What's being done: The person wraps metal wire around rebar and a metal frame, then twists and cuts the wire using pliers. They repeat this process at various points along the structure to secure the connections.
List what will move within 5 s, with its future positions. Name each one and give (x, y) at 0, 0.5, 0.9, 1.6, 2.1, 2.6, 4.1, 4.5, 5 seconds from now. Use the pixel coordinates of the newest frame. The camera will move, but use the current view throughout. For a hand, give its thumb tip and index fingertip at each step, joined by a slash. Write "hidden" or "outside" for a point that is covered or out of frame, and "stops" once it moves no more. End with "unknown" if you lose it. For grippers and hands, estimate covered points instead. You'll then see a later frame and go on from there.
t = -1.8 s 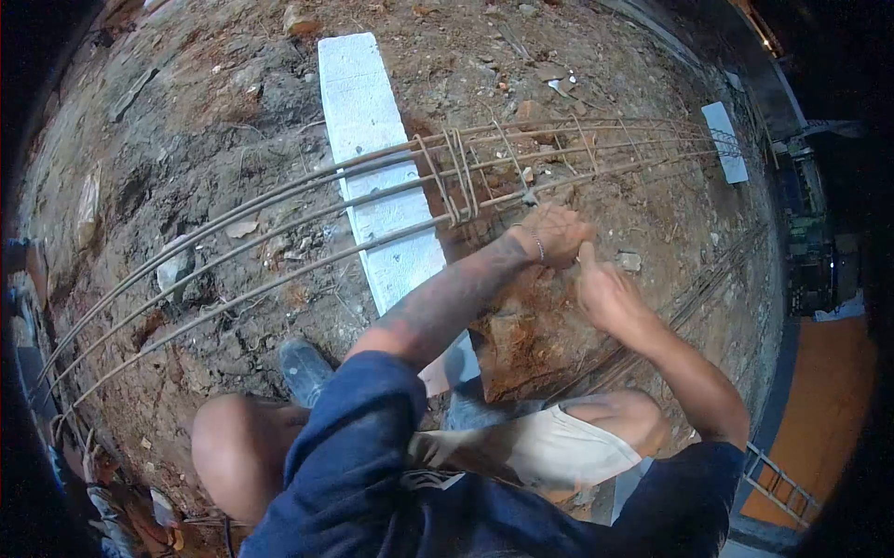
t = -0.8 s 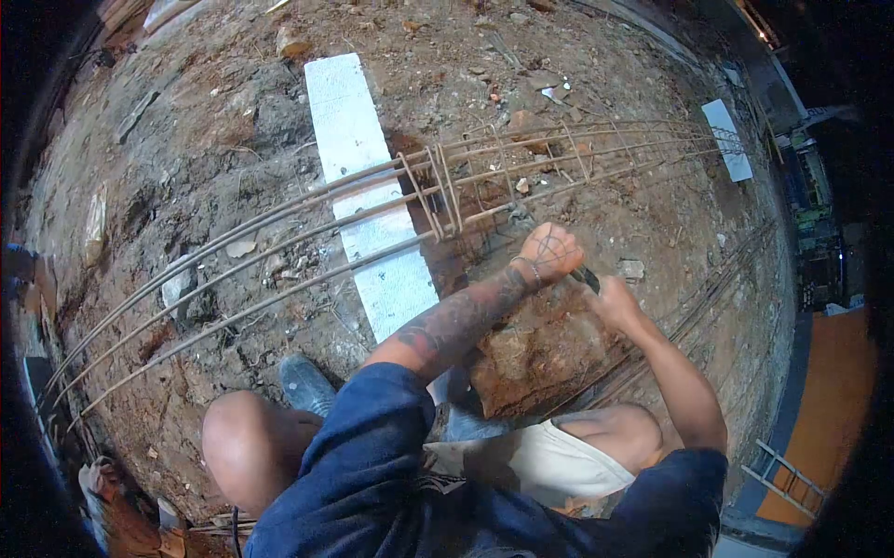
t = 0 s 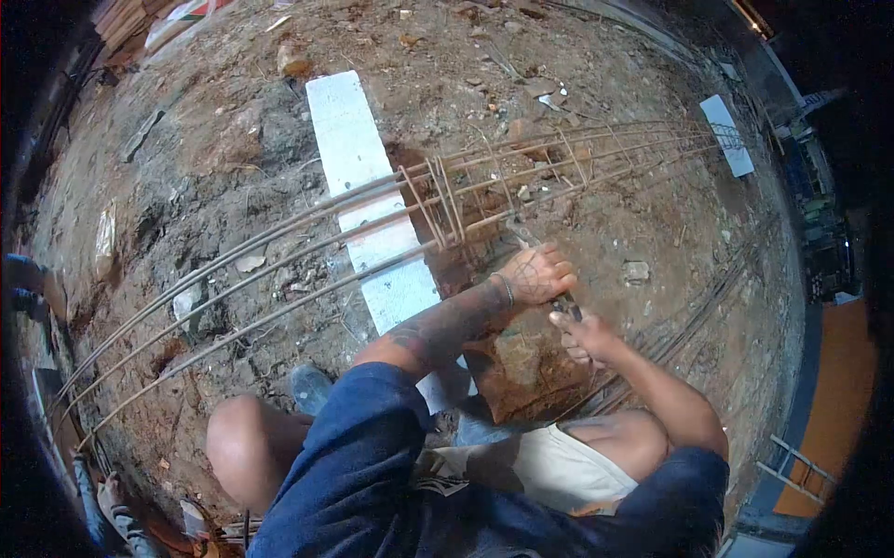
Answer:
long-handled metal pliers: (552, 282) (556, 282) (562, 284) (570, 316) (535, 300) (538, 288) (539, 297) (552, 302) (550, 295)
thin tie wire: hidden hidden hidden hidden hidden (524, 277) (519, 247) (532, 253) (530, 258)
left hand: (563, 286)/(565, 278) (563, 291)/(557, 287) (568, 295)/(567, 292) (584, 296)/(604, 254) (570, 217)/(558, 215) (513, 267)/(533, 249) (510, 278)/(529, 267) (527, 285)/(540, 274) (524, 287)/(540, 279)
right hand: (552, 317)/(561, 324) (569, 317)/(572, 335) (569, 334)/(578, 342) (577, 334)/(573, 333) (548, 334)/(535, 332) (562, 319)/(556, 306) (538, 331)/(541, 316) (556, 334)/(557, 320) (553, 335)/(557, 329)

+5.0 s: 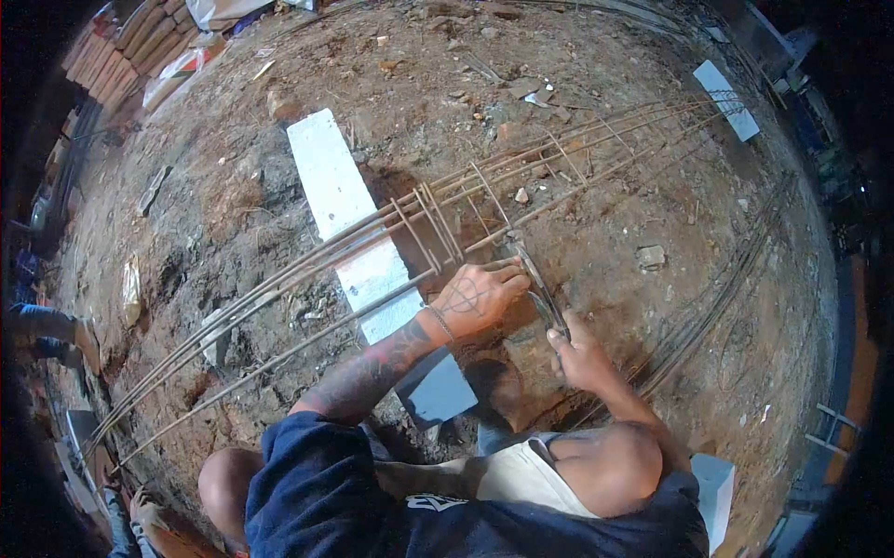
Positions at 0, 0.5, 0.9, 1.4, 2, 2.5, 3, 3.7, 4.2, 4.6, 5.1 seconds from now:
long-handled metal pliers: (542, 296) (575, 290) (596, 295) (578, 296) (570, 295) (594, 292) (598, 298) (576, 322) (577, 324) (575, 369) (620, 329)
thin tie wire: (511, 261) hidden hidden hidden hidden hidden hidden hidden hidden hidden (603, 283)
left hand: (509, 291)/(525, 280) (591, 274)/(564, 219) (581, 293)/(588, 286) (578, 301)/(584, 283) (575, 297)/(573, 286) (571, 287)/(573, 281) (576, 294)/(579, 284) (540, 288)/(546, 263) (536, 262)/(540, 239) (517, 280)/(505, 276) (604, 282)/(596, 308)
right hand: (550, 336)/(554, 329) (599, 327)/(599, 301) (581, 327)/(582, 323) (576, 319)/(576, 330) (589, 323)/(595, 323) (599, 326)/(604, 305) (596, 324)/(606, 303) (581, 354)/(586, 337) (575, 368)/(582, 349) (574, 371)/(574, 363) (618, 290)/(613, 271)

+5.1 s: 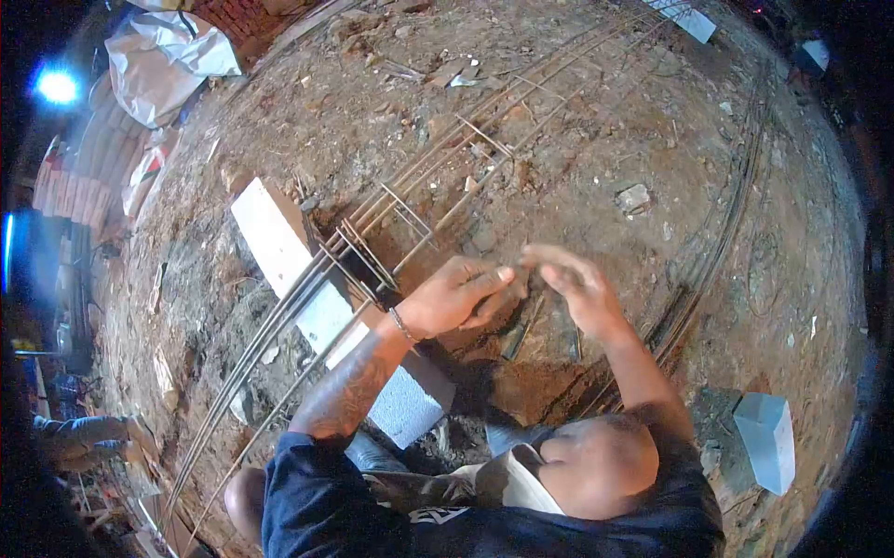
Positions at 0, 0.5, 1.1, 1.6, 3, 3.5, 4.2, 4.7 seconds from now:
thin tie wire: (518, 268) (512, 265) (508, 275) (510, 284) (519, 287) (515, 287) (517, 283) (509, 280)
left hand: (509, 270)/(516, 299) (501, 271)/(491, 280) (499, 274)/(497, 299) (503, 291)/(503, 309) (500, 306)/(503, 294) (502, 297)/(493, 300) (506, 302)/(509, 297) (501, 291)/(500, 291)
right hand: (538, 271)/(536, 247) (519, 255)/(518, 257) (522, 257)/(522, 249) (525, 303)/(524, 277) (529, 294)/(529, 304) (534, 301)/(528, 279) (522, 283)/(524, 275) (519, 280)/(521, 274)

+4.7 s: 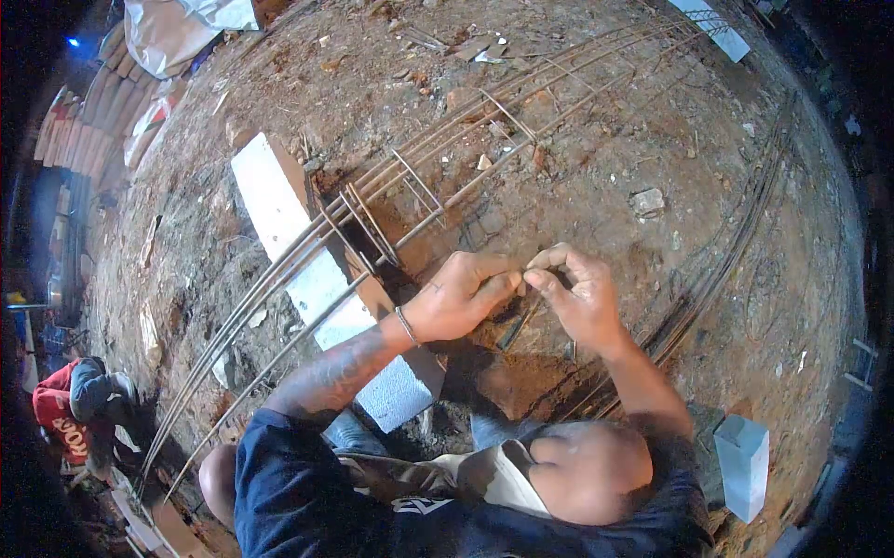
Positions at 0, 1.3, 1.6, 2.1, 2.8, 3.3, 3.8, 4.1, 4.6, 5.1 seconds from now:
long-handled metal pliers: (534, 315) (534, 315) (534, 315) (534, 315) (565, 296) (625, 203) (601, 170) stops
thin tie wire: (524, 272) (509, 262) (510, 253) (503, 224) hidden hidden hidden hidden hidden hidden
left hand: (514, 282)/(511, 282) (499, 278)/(494, 276) (500, 249)/(507, 253) (484, 235)/(473, 203) (396, 173)/(389, 146) (436, 120)/(428, 114) (488, 88)/(481, 89) (484, 88)/(474, 96) (481, 88)/(471, 94) (472, 98)/(471, 87)
right hand: (535, 273)/(536, 266) (524, 286)/(522, 264) (500, 295)/(499, 269) (519, 232)/(521, 233) (569, 301)/(572, 304) (635, 202)/(641, 200) (533, 140)/(540, 118) (527, 141)/(530, 130) (555, 133)/(558, 114) (526, 132)/(523, 115)

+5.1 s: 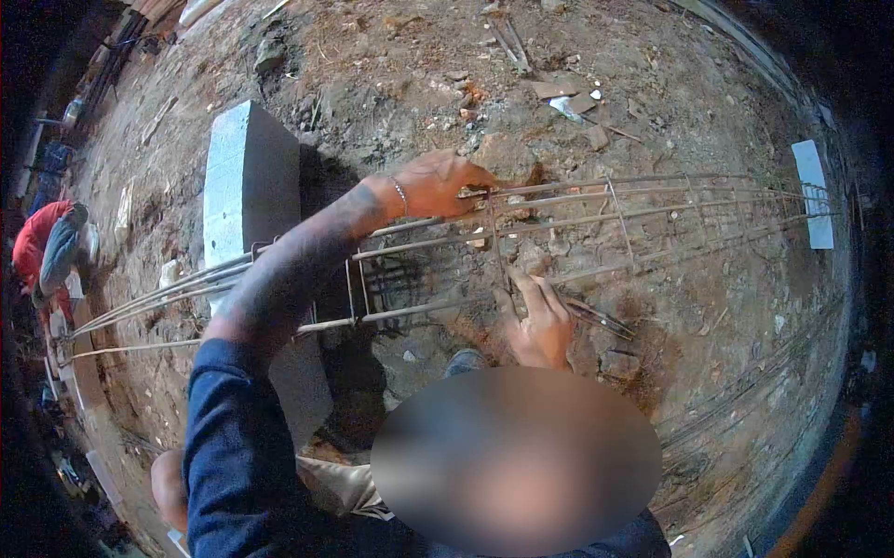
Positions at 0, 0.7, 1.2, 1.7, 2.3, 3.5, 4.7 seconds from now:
thin tie wire: hidden hidden hidden hidden (617, 263) (83, 354) outside
left hand: (475, 201)/(487, 179) (480, 195)/(488, 184) (481, 201)/(490, 186) (474, 201)/(475, 190) (570, 347)/(597, 277) (109, 376)/(66, 339) (177, 535)/(226, 518)
right hand: (503, 293)/(514, 269) (508, 290)/(519, 269) (504, 293)/(523, 267) (498, 297)/(520, 267) (622, 273)/(596, 270) (48, 365)/(70, 325) unknown

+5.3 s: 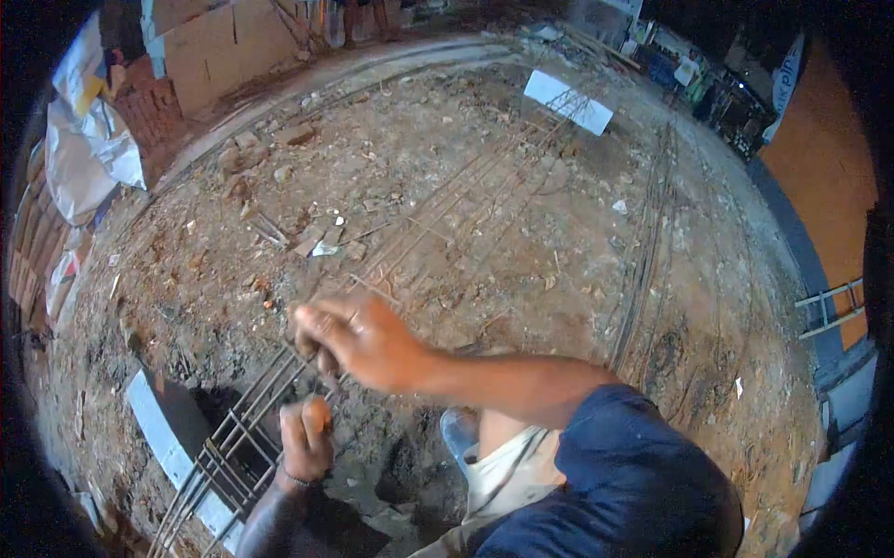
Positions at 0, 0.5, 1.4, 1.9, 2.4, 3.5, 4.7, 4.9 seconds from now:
thin tie wire: (303, 370) (343, 280) (383, 242) hidden hidden hidden hidden hidden
rectangular rebar stirrup: (312, 366) (312, 366) (312, 366) (378, 290) (378, 292) (320, 363) stops
left hand: (321, 410)/(325, 421) (364, 333)/(364, 333) (263, 343)/(266, 329) (344, 273)/(336, 279) (356, 275)/(349, 287) (278, 341)/(286, 339) (284, 341)/(284, 350) (281, 338)/(281, 348)
right hand: (304, 311)/(306, 339) (364, 219)/(348, 230) (389, 246)/(392, 249) (401, 302)/(399, 289) (400, 311)/(398, 298) (358, 265)/(378, 224) (357, 322)/(357, 321) (362, 325)/(356, 322)

